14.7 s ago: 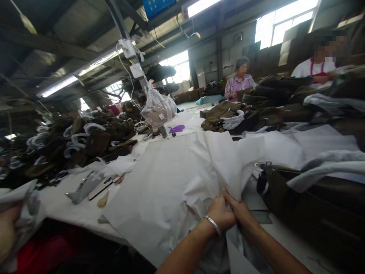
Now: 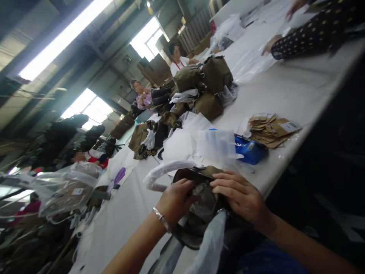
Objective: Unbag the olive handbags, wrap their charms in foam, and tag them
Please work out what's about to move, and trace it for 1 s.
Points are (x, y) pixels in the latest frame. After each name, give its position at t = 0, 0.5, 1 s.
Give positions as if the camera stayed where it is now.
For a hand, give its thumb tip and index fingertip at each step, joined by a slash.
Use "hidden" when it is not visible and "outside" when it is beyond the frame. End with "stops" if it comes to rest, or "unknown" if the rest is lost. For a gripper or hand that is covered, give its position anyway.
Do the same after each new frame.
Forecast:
olive handbag with white-wrapped handles: (201, 209) (209, 209) (213, 200)
white stuffing paper sheet: (202, 205) (215, 206) (213, 200)
left hand: (202, 201)/(202, 193) (202, 217)/(206, 207) (165, 230)/(157, 224)
right hand: (224, 190)/(214, 193) (217, 197)/(206, 197) unknown

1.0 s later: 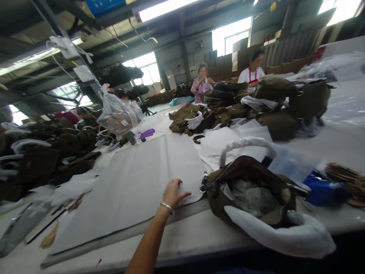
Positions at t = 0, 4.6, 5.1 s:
white stuffing paper sheet: (131, 186) (257, 207) (248, 195)
left hand: (188, 192)/(183, 184) (196, 178)/(192, 184) (208, 181)/(198, 193)

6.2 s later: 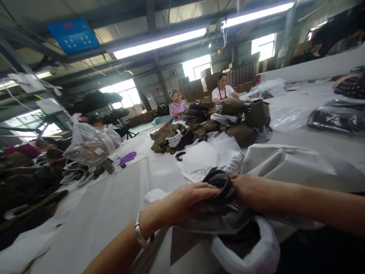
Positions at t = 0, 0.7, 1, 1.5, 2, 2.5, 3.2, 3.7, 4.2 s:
white stuffing paper sheet: (228, 213) (241, 209) (238, 207) (242, 223) (242, 213) (212, 203) (203, 206) (202, 214) (224, 186)
coiled dark shoulder strap: (219, 186) (212, 181) (220, 190) (226, 202) (221, 193) hidden hidden hidden hidden
left hand: (209, 204)/(227, 198) (210, 195)/(219, 197) (218, 203)/(228, 203) (223, 213)/(238, 214) (216, 213)/(228, 216) (161, 181)/(175, 171) (172, 192)/(178, 186) unknown

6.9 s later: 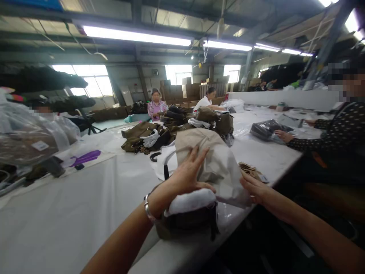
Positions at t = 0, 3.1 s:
olive handbag with white-wrapped handles: (186, 217) (194, 211)
white stuffing paper sheet: (211, 164) (200, 206)
left hand: (216, 194)/(206, 148) (206, 200)/(207, 197)
right hand: (238, 177)/(231, 170) (218, 185)/(215, 182)

